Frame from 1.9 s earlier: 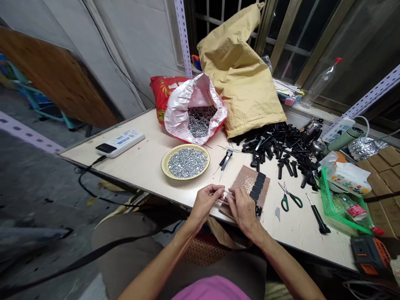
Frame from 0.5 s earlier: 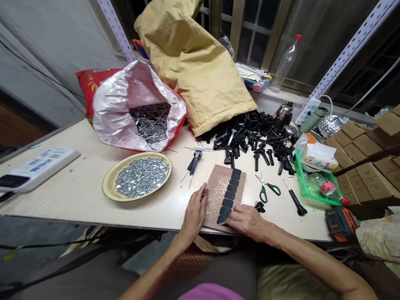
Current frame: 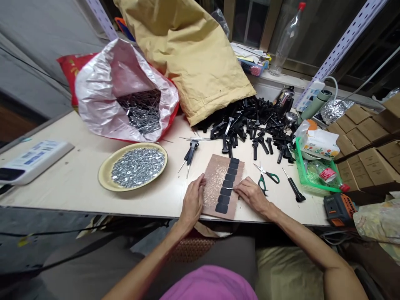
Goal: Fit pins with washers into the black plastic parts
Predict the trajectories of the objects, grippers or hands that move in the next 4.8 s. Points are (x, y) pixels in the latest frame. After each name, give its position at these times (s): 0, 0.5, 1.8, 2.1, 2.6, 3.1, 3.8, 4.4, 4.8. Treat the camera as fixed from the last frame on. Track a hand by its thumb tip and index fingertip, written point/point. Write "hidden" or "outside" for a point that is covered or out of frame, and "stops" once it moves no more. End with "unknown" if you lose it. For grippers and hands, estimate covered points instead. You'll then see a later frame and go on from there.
black plastic part with pin: (245, 191) (228, 260) hidden hidden hidden hidden hidden hidden hidden
black plastic part with pin: (189, 152) (189, 152) (192, 142) (195, 159) (180, 173) (191, 173) (205, 163) (209, 169) (214, 174)
left hand: (201, 187)/(204, 175) (198, 187)/(203, 176) (146, 164)/(151, 169) (140, 162)/(148, 163) (127, 166)/(137, 159) (132, 171)/(143, 172) (171, 168)/(172, 172) (172, 177)/(180, 163) (176, 161)/(180, 153)
right hand: (233, 193)/(229, 197) (219, 231)/(218, 242) (176, 143)/(167, 139) (175, 156)/(169, 155) (152, 170)/(142, 169) (157, 173)/(154, 174) (191, 160)/(183, 159) (198, 166)/(191, 165) (203, 170)/(195, 170)

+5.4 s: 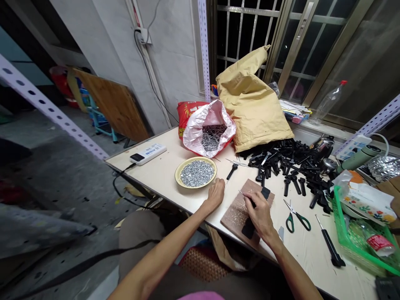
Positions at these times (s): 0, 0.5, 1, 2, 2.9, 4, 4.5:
black plastic part with pin: (252, 203) (249, 201) (241, 202) (257, 210) (268, 211) (275, 231) outside
left hand: (218, 185)/(223, 185) (219, 187)/(225, 188) (226, 188)/(224, 190) (233, 195)/(231, 196) (246, 207)/(247, 197) (236, 210)/(245, 198) (234, 209)/(245, 198)
right hand: (247, 197)/(239, 194) (244, 195)/(237, 193) (233, 196)/(225, 190) (236, 199)/(237, 201) (260, 205)/(257, 207) (257, 224)/(255, 231) (225, 279)/(233, 287)

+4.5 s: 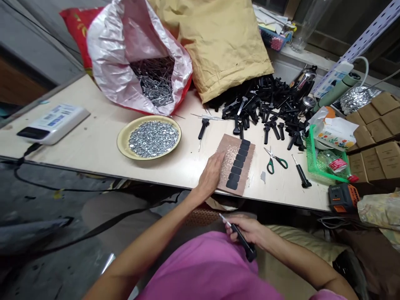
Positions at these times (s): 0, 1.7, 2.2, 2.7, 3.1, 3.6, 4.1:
black plastic part with pin: (242, 240) (235, 211) hidden hidden hidden hidden hidden
black plastic part with pin: (203, 128) (203, 128) (203, 128) (203, 128) (203, 122) (197, 137) (197, 141)
left hand: (216, 166)/(225, 153) (207, 207)/(221, 203) (200, 186)/(213, 181) (160, 139)/(168, 139) (160, 137)/(168, 142) (165, 133)/(171, 140) (153, 120)/(156, 129)
right hand: (218, 222)/(227, 225) (233, 199)/(229, 201) (227, 197)/(222, 196) (204, 211)/(195, 210) (205, 135)/(202, 141) (189, 125)/(182, 126) (186, 137)/(171, 131)

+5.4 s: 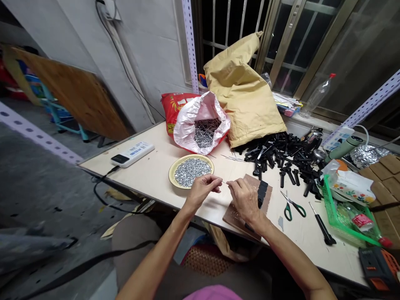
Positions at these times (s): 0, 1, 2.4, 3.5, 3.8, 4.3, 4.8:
black plastic part with pin: (242, 193) (265, 208) (274, 212) (275, 214) (276, 216) (253, 298) hidden
left hand: (225, 180)/(221, 183) (245, 190)/(240, 196) (253, 202)/(250, 206) (242, 198)/(244, 195) stops
right hand: (229, 185)/(227, 184) (247, 195)/(246, 199) (257, 203)/(252, 203) (260, 206)/(257, 211) (259, 206)/(257, 213) (243, 261)/(244, 269) (239, 262)/(232, 262)

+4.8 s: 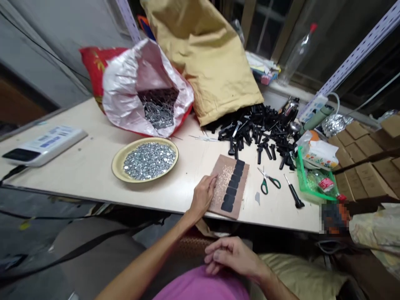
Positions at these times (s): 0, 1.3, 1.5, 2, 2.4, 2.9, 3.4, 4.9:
bunch of black plastic parts: hidden (223, 146) (219, 146) (212, 145) (212, 156) (208, 140) (196, 142) (212, 147)
left hand: (214, 179)/(219, 175) (209, 155)/(220, 143) (209, 151)/(216, 142) (219, 143)/(219, 146) (216, 145)/(213, 144) (211, 137)/(212, 138) (208, 135)/(207, 139) (215, 139)/(217, 141)
right hand: (214, 243)/(208, 242) (224, 146)/(225, 143) (220, 148)/(220, 145) (219, 136)/(216, 141) (227, 138)/(224, 138) (217, 141)/(217, 142) (224, 156)/(221, 144) (222, 146)/(227, 142)

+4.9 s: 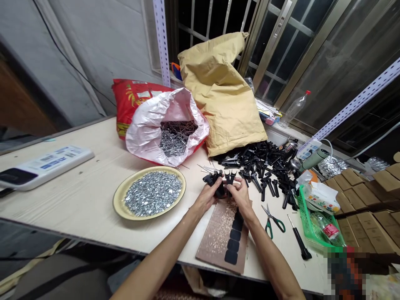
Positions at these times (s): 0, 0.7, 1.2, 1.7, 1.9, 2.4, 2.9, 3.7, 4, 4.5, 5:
bunch of black plastic parts: (219, 183) (143, 215) (149, 214) (159, 201) (166, 201) (181, 206) (171, 206) (181, 211) (176, 210) (180, 208) (196, 213)
thin metal pin: hidden hidden (204, 168) (189, 180) (186, 187) hidden hidden (205, 197) (199, 193) (200, 192) hidden
thin metal pin: hidden hidden hidden hidden hidden hidden hidden hidden (185, 162) (210, 160) (194, 195)
left hand: (224, 177)/(224, 177) (176, 209)/(168, 208) (169, 213)/(166, 207) (174, 207)/(171, 205) (176, 207)/(173, 201) (186, 214)/(183, 206) (187, 212)/(186, 207) (191, 218)/(187, 210) (186, 216)/(183, 206) (186, 217)/(185, 214) (197, 226)/(198, 214)
right hand: (229, 183)/(233, 178) (208, 181)/(203, 179) (212, 172)/(209, 173) (204, 176)/(201, 178) (201, 180)/(198, 182) (196, 185)/(191, 181) (212, 172)/(209, 169) (199, 173)/(194, 175) (185, 163)/(184, 165) (206, 175)/(205, 157) (195, 196)/(194, 190)

